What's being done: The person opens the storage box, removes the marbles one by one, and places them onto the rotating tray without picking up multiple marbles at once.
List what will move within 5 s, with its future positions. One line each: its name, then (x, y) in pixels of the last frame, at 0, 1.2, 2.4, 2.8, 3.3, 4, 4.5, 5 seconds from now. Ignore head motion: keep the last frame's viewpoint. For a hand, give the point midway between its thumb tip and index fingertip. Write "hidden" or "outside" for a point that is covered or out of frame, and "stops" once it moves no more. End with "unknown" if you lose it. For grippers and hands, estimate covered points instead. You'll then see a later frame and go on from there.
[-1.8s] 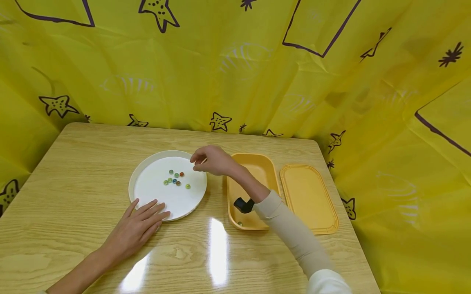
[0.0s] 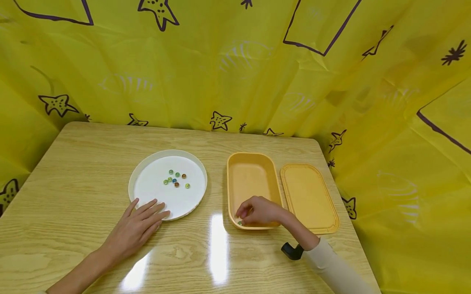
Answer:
green glass marble: (240, 223) (237, 213) (201, 174) (192, 169) (185, 167) (177, 168) (173, 172) (174, 173)
right hand: (243, 222) (242, 215) (204, 176) (194, 171) (187, 168) (179, 169) (176, 171) (176, 172)

